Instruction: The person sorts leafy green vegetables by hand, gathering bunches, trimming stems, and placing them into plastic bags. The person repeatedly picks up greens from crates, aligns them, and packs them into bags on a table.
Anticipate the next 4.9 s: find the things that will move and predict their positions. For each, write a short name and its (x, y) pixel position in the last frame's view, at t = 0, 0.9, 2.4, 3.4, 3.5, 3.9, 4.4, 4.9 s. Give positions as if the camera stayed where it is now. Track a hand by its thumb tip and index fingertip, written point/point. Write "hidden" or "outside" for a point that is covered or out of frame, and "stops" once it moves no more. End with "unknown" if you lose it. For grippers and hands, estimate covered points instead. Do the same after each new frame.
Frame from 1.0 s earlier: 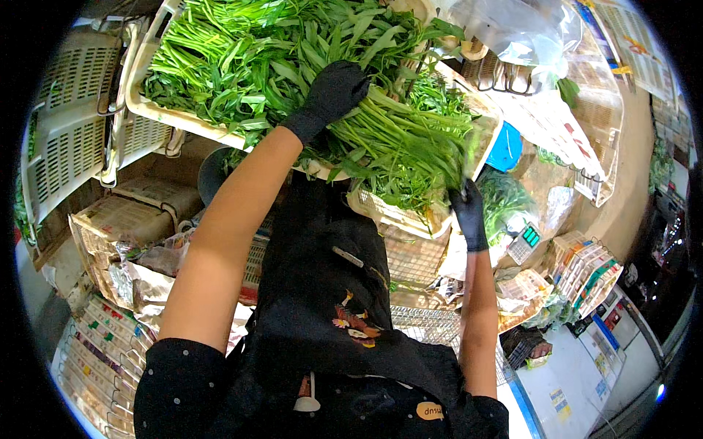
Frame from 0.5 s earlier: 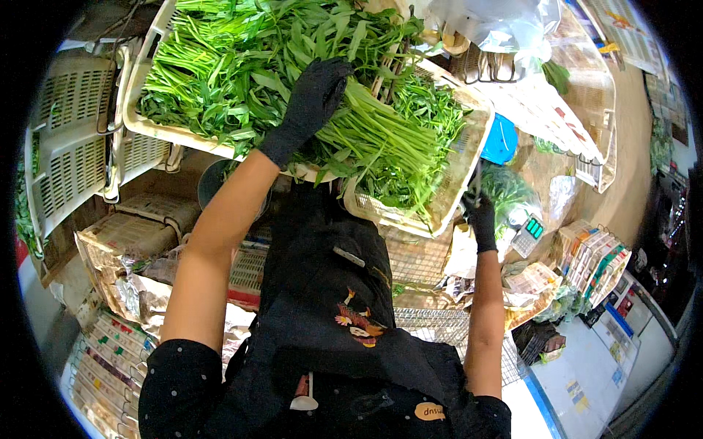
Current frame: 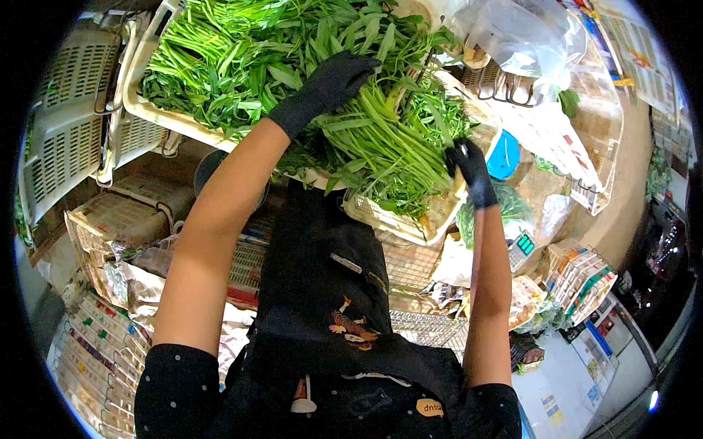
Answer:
bunch of water spinach: (373, 115) (372, 95) (385, 111) (327, 143) (325, 145) (330, 126) (351, 123) (358, 125)
small knife with yellowish handle: (451, 151) (434, 126) (281, 26) stops
left hand: (367, 74)/(377, 62) (357, 99)/(371, 84) (419, 191)/(402, 170) (343, 241)/(333, 213) (339, 235)/(329, 208) (347, 224)/(324, 189) (361, 213)/(334, 175) (345, 196)/(326, 169)
right hand: (448, 149)/(450, 149) (414, 133)/(417, 131) (444, 180)/(451, 167) (349, 244)/(351, 222) (349, 236)/(351, 211) (357, 235)/(362, 199) (381, 188)/(379, 176) (384, 183)/(386, 164)

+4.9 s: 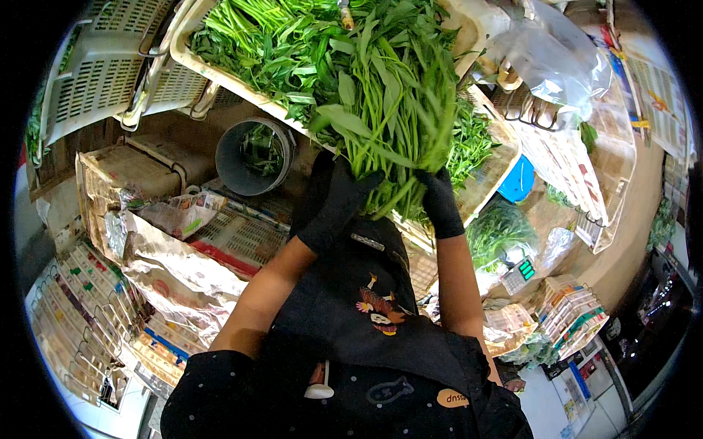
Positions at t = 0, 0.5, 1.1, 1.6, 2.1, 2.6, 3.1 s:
bunch of water spinach: (401, 115) (418, 110) (412, 110) (609, 107) (643, 310) (597, 310) (564, 247)
smaller bunch of water spinach: hidden (355, 120) (360, 114) (359, 68) (395, 67) (491, 159) (491, 159)
left hand: (379, 177)/(363, 150) (369, 174)/(359, 143) (374, 174)/(360, 144) (336, 144)/(325, 108) (353, 133)/(342, 122) (498, 255)/(510, 213) (558, 223)/(564, 222)
right hand: (416, 173)/(419, 157) (410, 172)/(413, 150) (396, 173)/(400, 154) (638, 256)/(625, 215) (580, 388)/(605, 358) (513, 348)/(553, 322) (479, 316)/(505, 288)

